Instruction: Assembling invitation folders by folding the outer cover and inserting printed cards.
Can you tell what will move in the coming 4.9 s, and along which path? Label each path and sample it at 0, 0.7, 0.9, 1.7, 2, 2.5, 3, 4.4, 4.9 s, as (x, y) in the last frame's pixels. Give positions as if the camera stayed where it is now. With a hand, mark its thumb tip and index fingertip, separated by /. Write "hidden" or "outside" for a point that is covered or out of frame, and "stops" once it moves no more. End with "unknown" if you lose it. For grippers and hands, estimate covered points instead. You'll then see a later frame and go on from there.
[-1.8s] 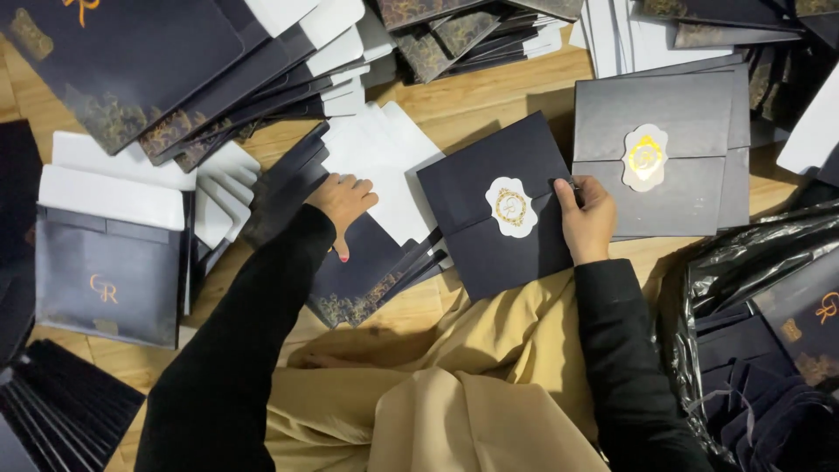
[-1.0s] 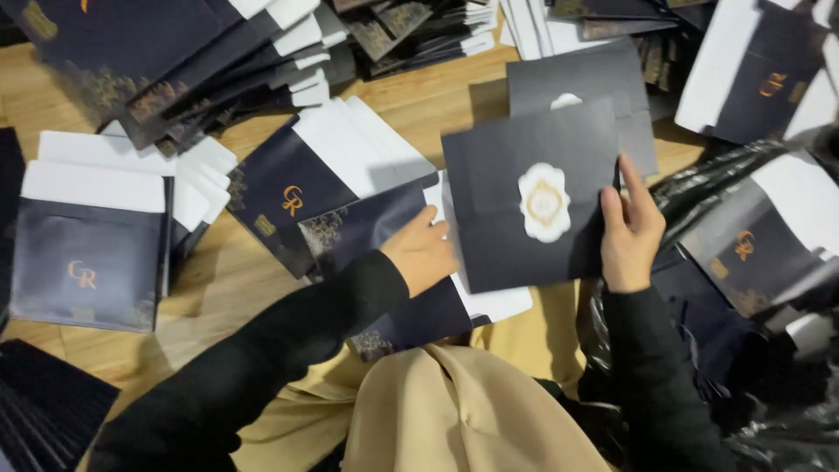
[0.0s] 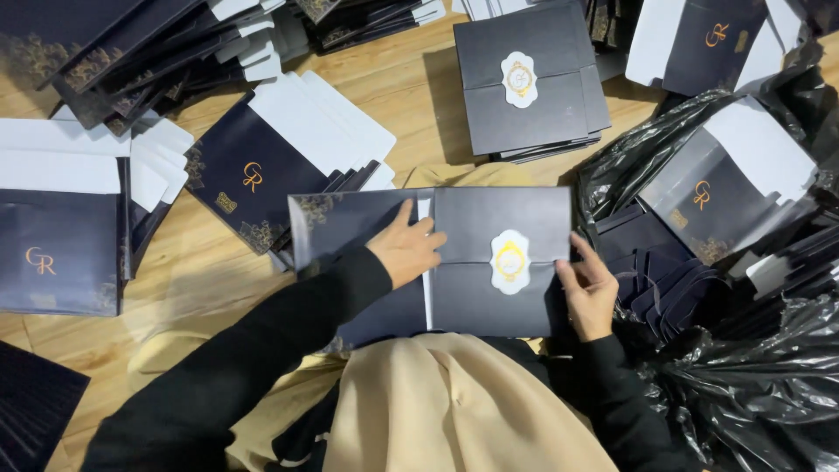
dark invitation card with white and gold seal: (503, 261) (501, 277) (498, 283) (501, 287) (503, 292) (501, 297) (501, 293) (495, 265) (502, 262)
navy envelope with gold GR monogram and white flap: (364, 266) (365, 276) (367, 284) (367, 278) (368, 279) (368, 285) (368, 278) (357, 278) (370, 267)
left hand: (421, 257)/(431, 258) (405, 276)/(430, 266) (410, 277)/(425, 266) (428, 220)/(426, 207) (430, 220)/(428, 206) (430, 226)/(425, 214) (440, 218)/(428, 204) (368, 222)/(337, 185) (309, 244)/(306, 242)
right hand: (562, 262)/(577, 235) (455, 218)/(463, 198) (452, 227)/(457, 207) (446, 219)/(450, 205) (453, 222)/(456, 207) (450, 230)/(452, 213) (452, 225)/(452, 205) (492, 229)/(542, 191) (527, 259)/(577, 213)

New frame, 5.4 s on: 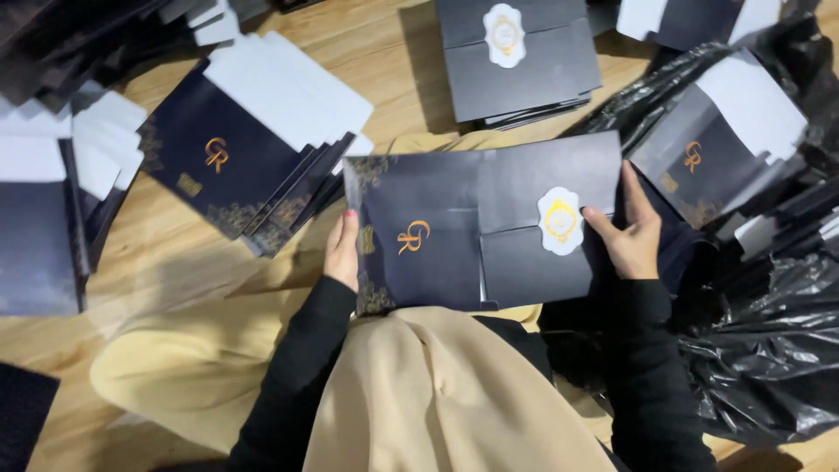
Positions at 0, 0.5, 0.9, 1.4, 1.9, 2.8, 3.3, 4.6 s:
dark invitation card with white and gold seal: (552, 220) (548, 202) (544, 204) (542, 201) (540, 201) (528, 221) (496, 220) (538, 181)
navy envelope with gold GR monogram and white flap: (414, 231) (406, 230) (411, 228) (407, 224) (401, 221) (414, 223) (408, 229) (411, 206)
left hand: (347, 210)/(348, 204) (345, 220)/(334, 208) (436, 239)/(483, 209) (428, 278)/(467, 271) (459, 266)/(478, 263) (499, 255)/(492, 245) (362, 211)/(337, 228) (366, 210)/(366, 219)
right hand: (582, 211)/(625, 162) (580, 189)/(621, 138) (575, 193)/(610, 144) (568, 193)/(600, 149) (563, 194)/(597, 152) (576, 215)/(598, 179) (536, 217)/(565, 177) (595, 161)/(608, 137)

